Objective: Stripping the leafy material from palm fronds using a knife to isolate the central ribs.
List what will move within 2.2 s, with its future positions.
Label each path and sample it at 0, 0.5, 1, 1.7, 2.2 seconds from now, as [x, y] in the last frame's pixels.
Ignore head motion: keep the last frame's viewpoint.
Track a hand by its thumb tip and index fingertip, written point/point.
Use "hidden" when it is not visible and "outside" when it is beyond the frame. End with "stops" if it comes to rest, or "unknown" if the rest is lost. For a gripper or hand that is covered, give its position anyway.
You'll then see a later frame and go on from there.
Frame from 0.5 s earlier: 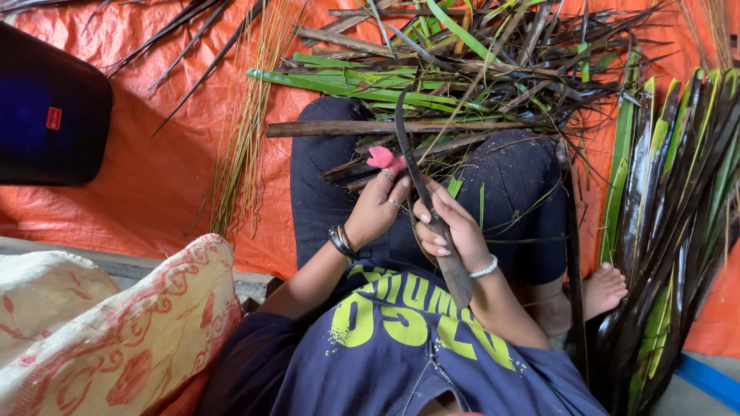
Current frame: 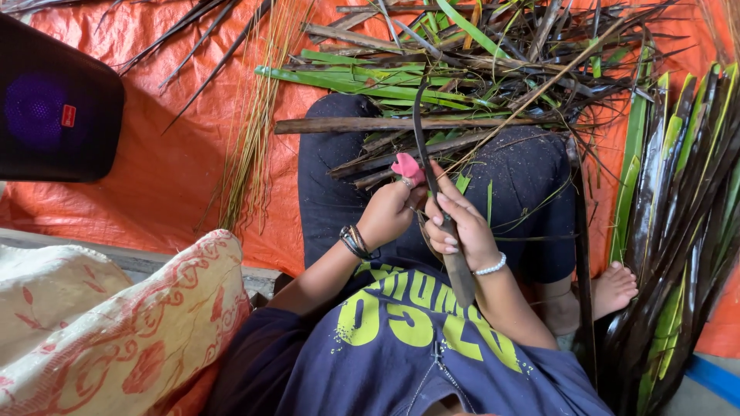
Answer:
curved knife with wooden handle: [437, 195] [592, 139] [436, 192] [716, 70] [509, 123]
thin palm leaf rib: [523, 105] [479, 150] [496, 97] [476, 112] [407, 105]
left hand: [429, 185]/[417, 203] [373, 194]/[383, 193] [405, 186]/[394, 200] [320, 192]/[323, 196] [377, 175]/[376, 160]
right hand: [440, 197]/[431, 162] [600, 131]/[598, 93] [441, 189]/[427, 161] [701, 12]/[686, 16] [514, 139]/[507, 109]

